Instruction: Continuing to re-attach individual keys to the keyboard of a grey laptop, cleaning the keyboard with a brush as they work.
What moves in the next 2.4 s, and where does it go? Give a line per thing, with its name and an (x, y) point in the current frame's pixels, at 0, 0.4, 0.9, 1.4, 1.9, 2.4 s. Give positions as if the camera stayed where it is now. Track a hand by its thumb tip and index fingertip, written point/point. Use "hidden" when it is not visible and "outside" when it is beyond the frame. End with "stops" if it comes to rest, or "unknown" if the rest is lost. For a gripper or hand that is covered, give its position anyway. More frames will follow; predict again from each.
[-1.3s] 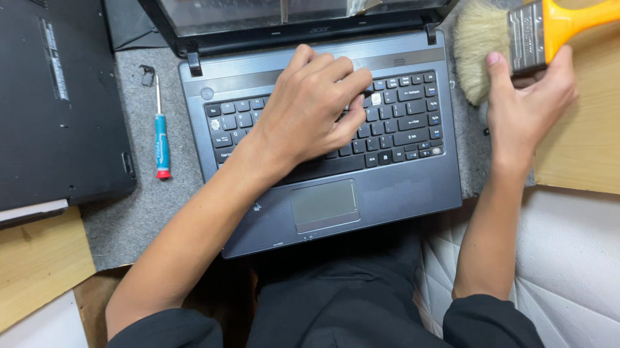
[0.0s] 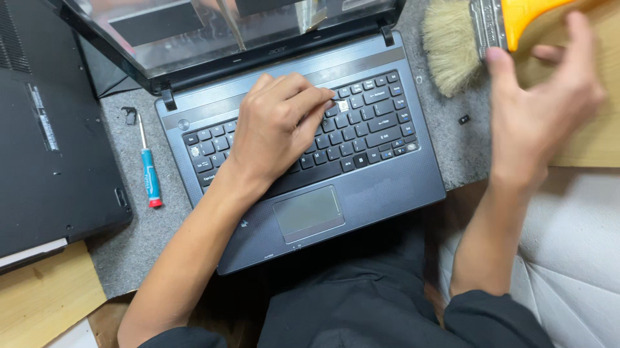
small black keycap: (334, 96) (339, 107) (338, 109) (340, 108) hidden hidden
left hand: (331, 103)/(332, 104) (335, 112)/(331, 114) (328, 117)/(323, 122) (316, 123)/(326, 115) (329, 113)/(328, 115) (322, 121)/(333, 113)
right hand: (489, 59)/(551, 40) (348, 113)/(347, 114) (360, 111)/(347, 116) (354, 108)/(344, 110) (353, 116)/(351, 117) (360, 102)/(363, 107)

